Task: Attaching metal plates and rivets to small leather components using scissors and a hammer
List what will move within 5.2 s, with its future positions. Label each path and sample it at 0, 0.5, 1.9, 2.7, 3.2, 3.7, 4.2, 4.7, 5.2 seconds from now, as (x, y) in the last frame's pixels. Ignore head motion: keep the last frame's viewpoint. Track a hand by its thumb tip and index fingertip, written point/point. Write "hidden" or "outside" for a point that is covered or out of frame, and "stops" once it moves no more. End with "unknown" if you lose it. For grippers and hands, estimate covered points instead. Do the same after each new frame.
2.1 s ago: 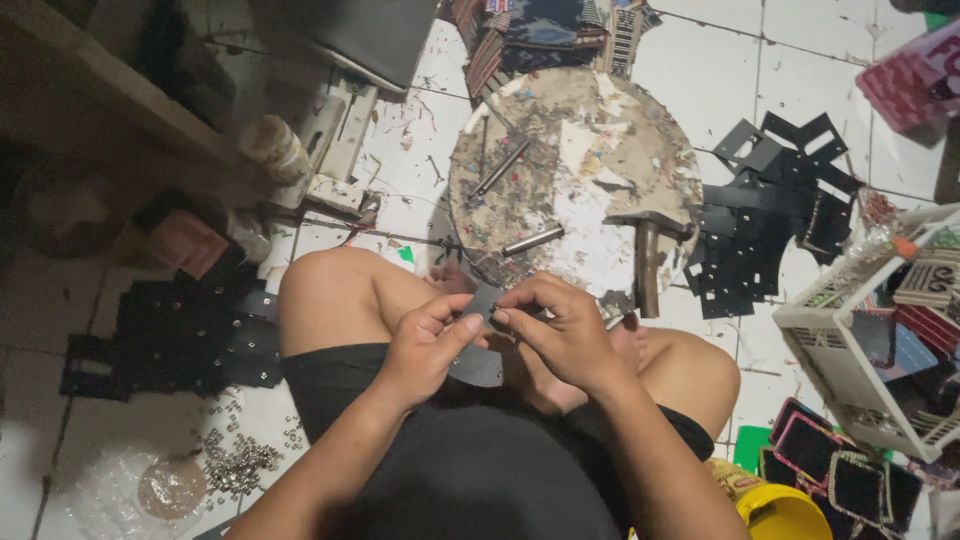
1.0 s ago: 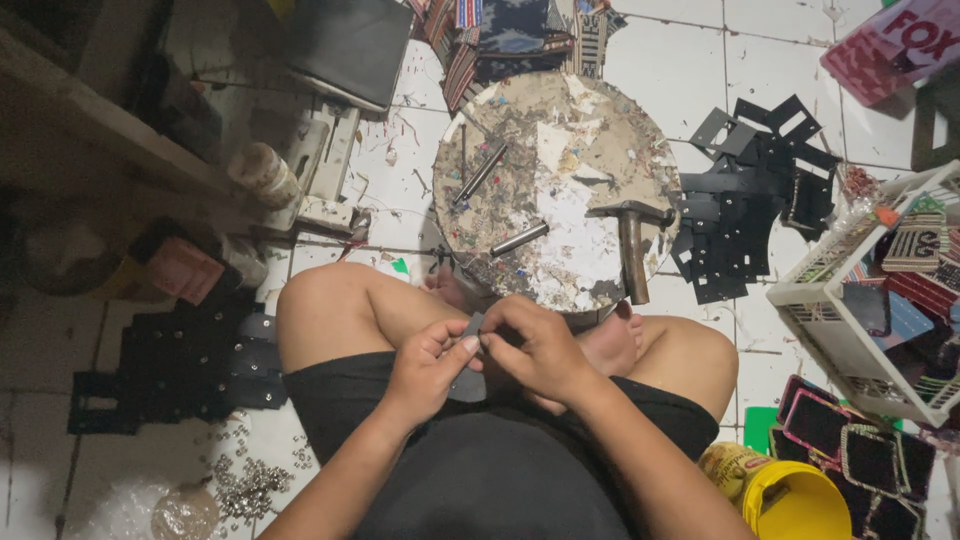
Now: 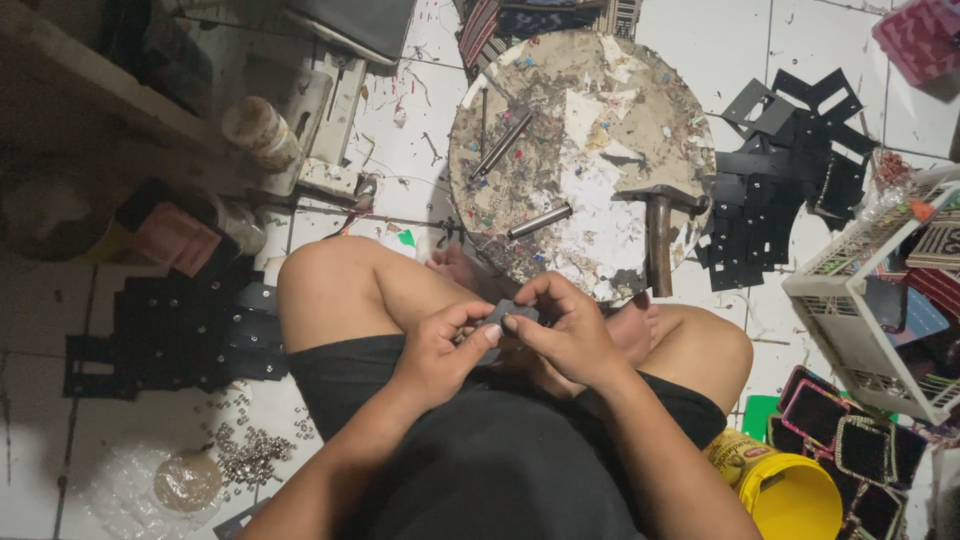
black slotted leather piece: (495, 327) (488, 340) (563, 209) (572, 199) (562, 212) stops
left hand: (498, 328)/(497, 307) (485, 322)/(482, 309) (579, 250)/(582, 241) (577, 226)/(586, 194) (243, 332)/(230, 316) (222, 416)/(213, 410) (223, 405)/(230, 406) (229, 402)/(232, 406) (214, 397)/(195, 401)
right hand: (510, 324)/(516, 304) (515, 280)/(505, 267) (585, 267)/(588, 241) (581, 269)/(583, 241) (582, 266)/(582, 238) (584, 268)/(581, 239) (581, 268)/(579, 240) (577, 262)/(582, 237) (592, 284)/(602, 262)

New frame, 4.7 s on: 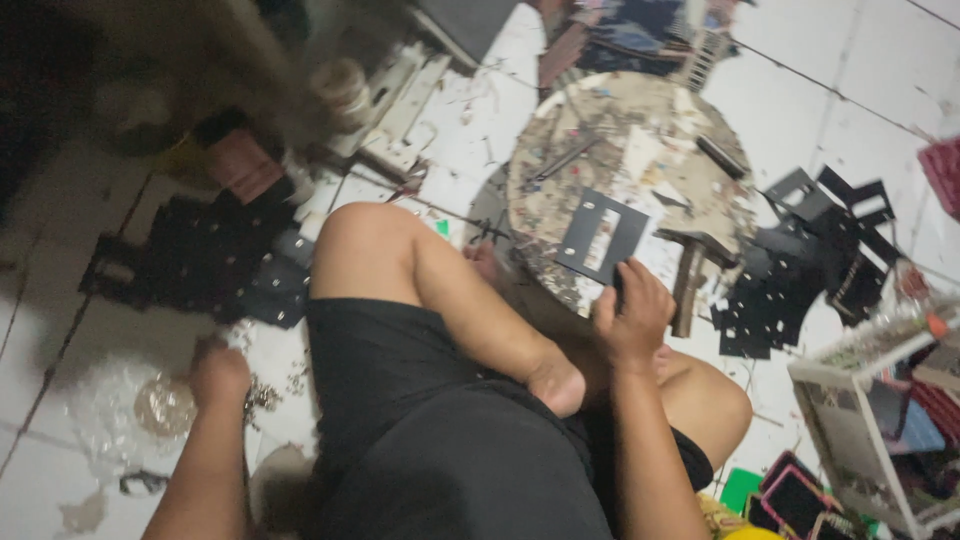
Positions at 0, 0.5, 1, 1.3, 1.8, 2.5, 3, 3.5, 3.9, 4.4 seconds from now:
small silver rivet: hidden hidden (548, 334) (572, 338) (595, 308) (623, 271) stops
left hand: (231, 344)/(232, 350) (225, 332)/(207, 331) (547, 330)/(546, 304) (564, 334)/(566, 314) (601, 336)/(621, 286) (584, 336)/(616, 282) (580, 340)/(617, 283) (577, 346)/(614, 286) (652, 233)/(673, 204) (714, 166)/(712, 158)
right hand: (609, 289)/(620, 266) (622, 311)/(637, 292) (570, 353)/(582, 321) (582, 348)/(586, 334) (629, 280)/(630, 275) (625, 281)/(634, 260) (623, 281)/(632, 261) (616, 279)/(629, 264) (617, 280)/(622, 270) (629, 279)/(634, 270)

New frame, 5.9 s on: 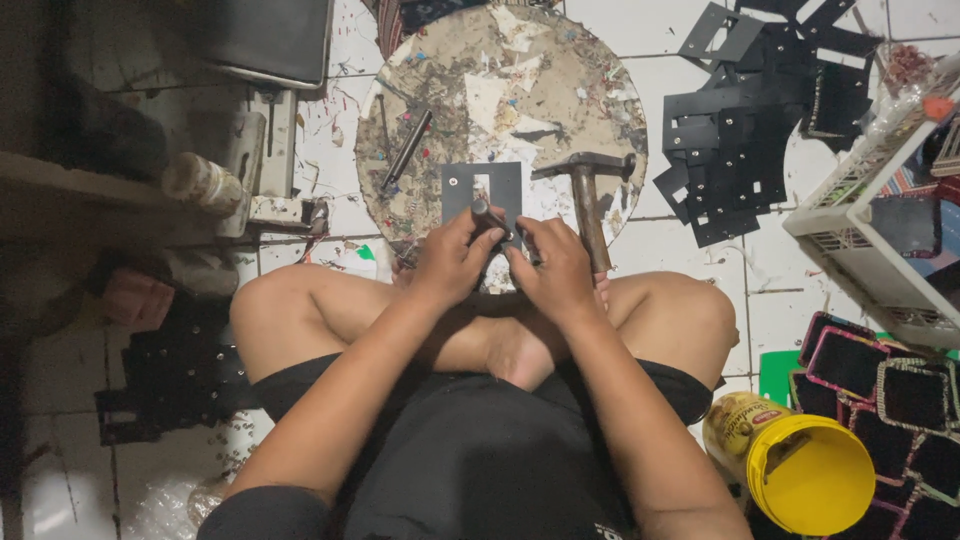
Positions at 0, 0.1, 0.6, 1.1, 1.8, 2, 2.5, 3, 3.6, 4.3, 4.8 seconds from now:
left hand: (496, 227)/(499, 209) (492, 224)/(495, 208) (498, 230)/(500, 214) (503, 237)/(505, 224) (493, 223)/(497, 212) (492, 223)/(494, 209) (488, 220)/(491, 207) (493, 227)/(496, 213) (501, 235)/(503, 221) (503, 238)/(498, 234) (501, 238)/(501, 233)
right hand: (513, 250)/(519, 222) (516, 257)/(523, 227) (518, 258)/(523, 229) (517, 258)/(521, 229) (515, 254)/(518, 244) (516, 254)/(519, 241) stops

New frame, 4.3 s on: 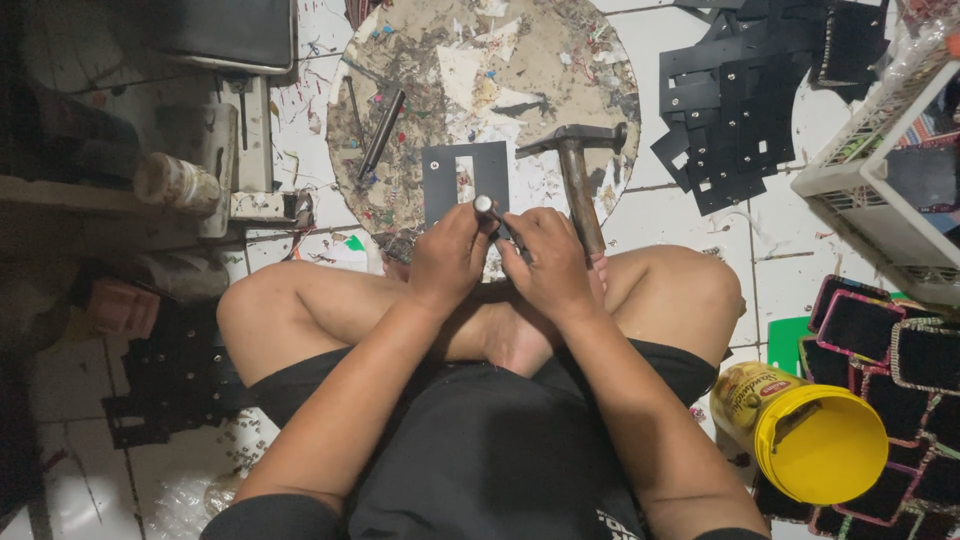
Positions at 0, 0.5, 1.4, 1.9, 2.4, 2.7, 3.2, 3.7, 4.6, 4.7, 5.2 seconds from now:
thick steel setting punch: (487, 213) (484, 209) (470, 198) (470, 200) (478, 209) (481, 210) (492, 216) (495, 214) (504, 216) (505, 215) (502, 222)
wooden-handled hammer: (574, 177) (574, 177) (574, 177) (574, 177) (574, 177) (574, 177) (574, 177) (591, 163) (579, 233) (609, 245) (550, 229)
left hand: (489, 224)/(484, 219) (487, 224)/(487, 219) (473, 209)/(481, 197) (474, 210)/(482, 197) (487, 222)/(489, 211) (489, 224)/(489, 215) (484, 228)/(489, 221) (485, 229)/(489, 221) (485, 237)/(491, 225) stops
right hand: (502, 242)/(505, 219) (502, 242)/(503, 220) (508, 222)/(507, 213) (504, 224)/(503, 218) (504, 223)/(502, 217) (508, 223)/(505, 215) (515, 225)/(511, 213) (589, 187)/(605, 169) (564, 273)/(583, 272) (565, 276)/(582, 271) (547, 262)/(573, 269)

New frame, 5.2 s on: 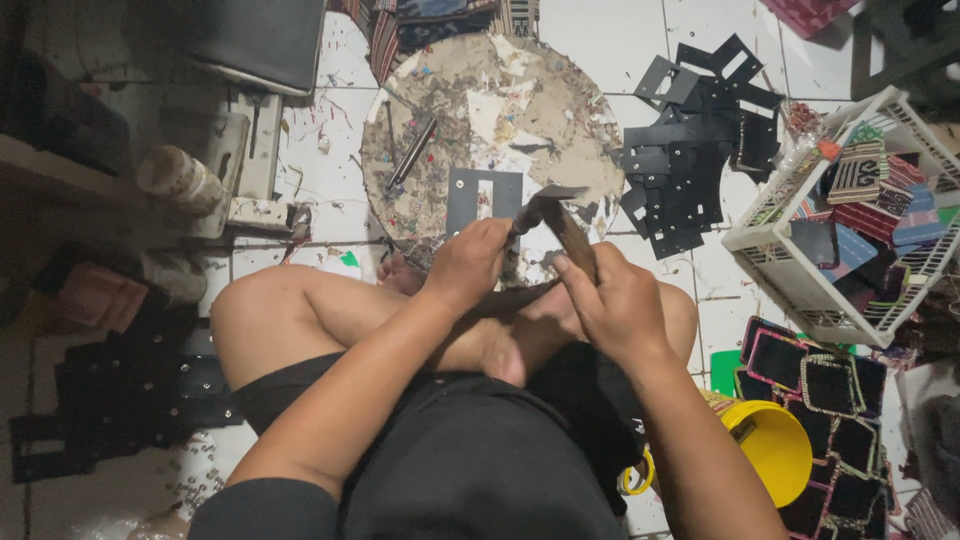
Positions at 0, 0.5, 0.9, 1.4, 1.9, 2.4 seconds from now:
black slotted leather piece: (485, 204) (485, 204) (486, 201) (499, 230) (506, 275) (500, 289)
thick steel setting punch: (514, 234) (518, 231) (482, 208) (454, 218) (425, 249) (397, 254)
wooden-handled hammer: (569, 234) (580, 238) (599, 200) (594, 209) stops
left hand: (498, 247)/(505, 236) (497, 246)/(506, 231) (489, 220)/(494, 208) (462, 231)/(478, 212) (432, 256)/(446, 245) (426, 259)/(434, 249)
right hand: (568, 260)/(586, 269) (559, 268)/(585, 274) (596, 217)/(611, 223) (517, 269)/(533, 242) (554, 267)/(540, 261) (559, 282)/(543, 283)

